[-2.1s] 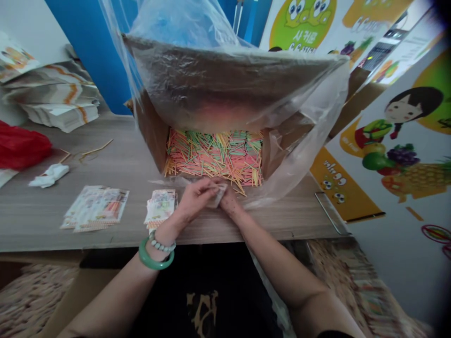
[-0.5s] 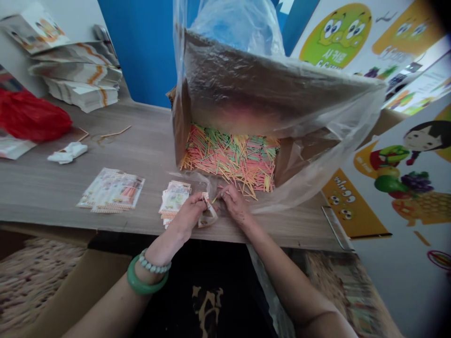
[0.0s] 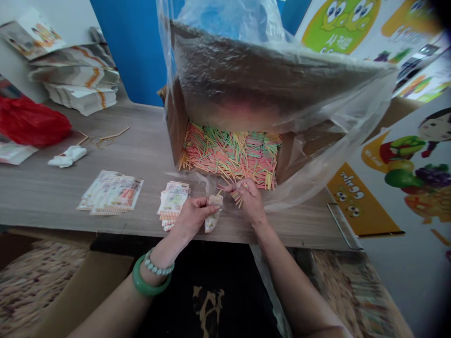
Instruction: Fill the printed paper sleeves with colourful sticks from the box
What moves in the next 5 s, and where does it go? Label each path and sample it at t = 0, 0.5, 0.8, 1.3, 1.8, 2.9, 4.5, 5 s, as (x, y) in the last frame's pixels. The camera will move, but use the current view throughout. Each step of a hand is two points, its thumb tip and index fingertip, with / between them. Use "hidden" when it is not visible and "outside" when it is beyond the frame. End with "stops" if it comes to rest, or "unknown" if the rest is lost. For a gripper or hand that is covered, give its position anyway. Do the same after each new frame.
printed paper sleeve: (213, 213) (214, 212) (213, 212) (229, 166) (213, 184) (122, 196) stops
bunch of colourful sticks: (236, 194) (232, 192) (225, 197) hidden hidden hidden hidden hidden
left hand: (223, 208)/(218, 209) (221, 208)/(212, 212) (223, 207)/(219, 210) (234, 164)/(237, 170) (213, 177)/(215, 183) unknown
right hand: (237, 183)/(236, 188) (238, 176)/(234, 183) (224, 182)/(223, 188) (238, 155)/(229, 149) (215, 187)/(215, 191) (188, 202)/(180, 200) (241, 171)/(249, 166) unknown

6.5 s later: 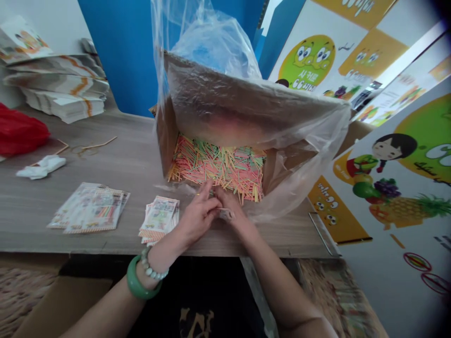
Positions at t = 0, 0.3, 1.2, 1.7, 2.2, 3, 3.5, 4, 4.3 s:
printed paper sleeve: (223, 212) (216, 211) (198, 212) (219, 233) (217, 229) (225, 211) (207, 217) (208, 227) (208, 217)
bunch of colourful sticks: hidden hidden hidden (233, 197) (228, 200) (231, 196) (229, 198) (226, 199) (228, 205)
left hand: (216, 207)/(219, 213) (213, 209)/(214, 216) (200, 212)/(201, 212) (209, 228)/(215, 232) (208, 231)/(214, 226) (217, 211)/(218, 215) (205, 219)/(207, 221) (203, 225)/(205, 226) (213, 214)/(210, 214)
right hand: (213, 199)/(213, 200) (216, 198)/(214, 201) (208, 208)/(208, 206) (231, 191)/(231, 194) (228, 198)/(225, 196) (229, 197)/(227, 198) (206, 208)/(208, 209) (225, 197)/(227, 201) (225, 206)/(225, 205)

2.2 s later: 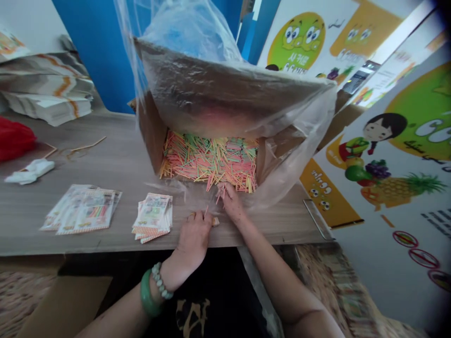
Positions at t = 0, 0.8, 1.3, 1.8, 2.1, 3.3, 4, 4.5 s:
printed paper sleeve: (211, 221) (218, 203) (201, 210) (201, 220) (199, 209) (193, 205) (199, 207) (193, 212)
bunch of colourful sticks: (221, 192) (224, 188) (221, 190) (219, 191) (221, 197) (222, 182) hidden hidden
left hand: (202, 224)/(209, 219) (210, 203)/(211, 207) (198, 212)/(200, 214) (196, 218)/(199, 218) (204, 207)/(202, 207) (198, 203)/(191, 212) (202, 196)/(202, 203) (196, 198)/(195, 207)
right hand: (221, 191)/(218, 188) (221, 189)/(220, 191) (200, 201)/(202, 202) (218, 189)/(220, 194) (218, 198)/(218, 197) (224, 175)/(220, 177) (207, 190)/(205, 195) (203, 198)/(200, 203)

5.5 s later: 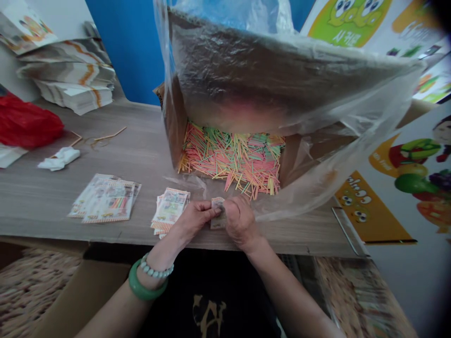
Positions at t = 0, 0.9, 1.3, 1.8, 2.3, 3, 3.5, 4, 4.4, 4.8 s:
printed paper sleeve: (218, 213) (214, 213) (217, 225) (217, 222) (212, 205) (140, 206) (122, 196) (114, 199) stops
printed paper sleeve: (170, 208) (170, 208) (170, 208) (170, 208) (170, 208) (170, 208) (172, 209) (172, 211) (217, 249) (221, 232)
bunch of colourful sticks: hidden (238, 199) (232, 198) (223, 206) (215, 202) hidden hidden hidden hidden hidden
left hand: (225, 210)/(222, 217) (219, 213)/(208, 221) (225, 221)/(214, 228) (222, 218)/(215, 224) (212, 199)/(214, 206) (148, 190)/(150, 201) (122, 181)/(109, 166) (177, 215)/(178, 212) (217, 250)/(213, 255) (221, 232)/(220, 240)
right hand: (226, 207)/(220, 208) (250, 187)/(244, 191) (239, 182)/(235, 186) (228, 193)/(226, 200) (221, 202)/(215, 187) (192, 215)/(193, 217) (182, 207)/(187, 193) (185, 227)/(182, 212) (250, 200)/(243, 199) (252, 206)/(245, 208)

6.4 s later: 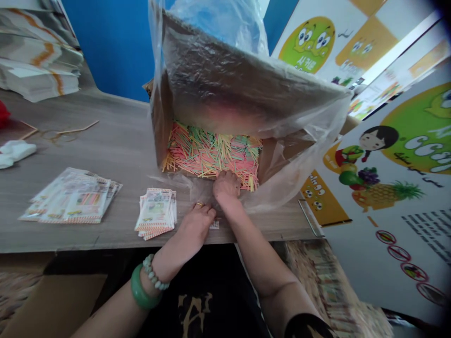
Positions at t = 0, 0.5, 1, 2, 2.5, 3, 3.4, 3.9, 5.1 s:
printed paper sleeve: (211, 223) (212, 224) (212, 224) (214, 221) (220, 207) (215, 205) (207, 209) stops
bunch of colourful sticks: hidden hidden (227, 188) (227, 190) (230, 190) (235, 188) (222, 195) (228, 191) (218, 189)
left hand: (207, 218)/(213, 221) (207, 219)/(215, 220) (208, 219)/(215, 220) (208, 216)/(212, 217) (225, 201)/(221, 200) (220, 200)/(213, 203) (211, 201)/(211, 202) (212, 207)/(208, 212) (212, 210)/(209, 214)

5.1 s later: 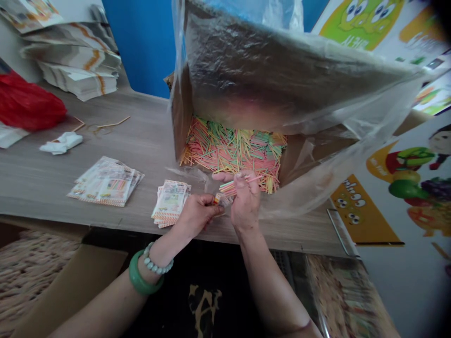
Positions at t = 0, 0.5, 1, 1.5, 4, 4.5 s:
printed paper sleeve: (220, 204) (216, 205) (230, 192) (216, 187) (124, 186) (124, 186)
printed paper sleeve: (171, 200) (171, 200) (171, 200) (171, 200) (207, 215) (207, 214)
bunch of colourful sticks: (231, 186) (221, 195) (230, 194) hidden hidden hidden
left hand: (224, 208)/(221, 211) (227, 204)/(219, 212) (235, 182)/(237, 184) (218, 176)/(219, 179) (222, 212)/(211, 216) (219, 212)/(211, 217)
right hand: (240, 173)/(236, 180) (218, 185)/(218, 193) (248, 161)/(231, 164) (221, 185)/(217, 185) (273, 182)/(272, 179) (254, 175)/(254, 173)

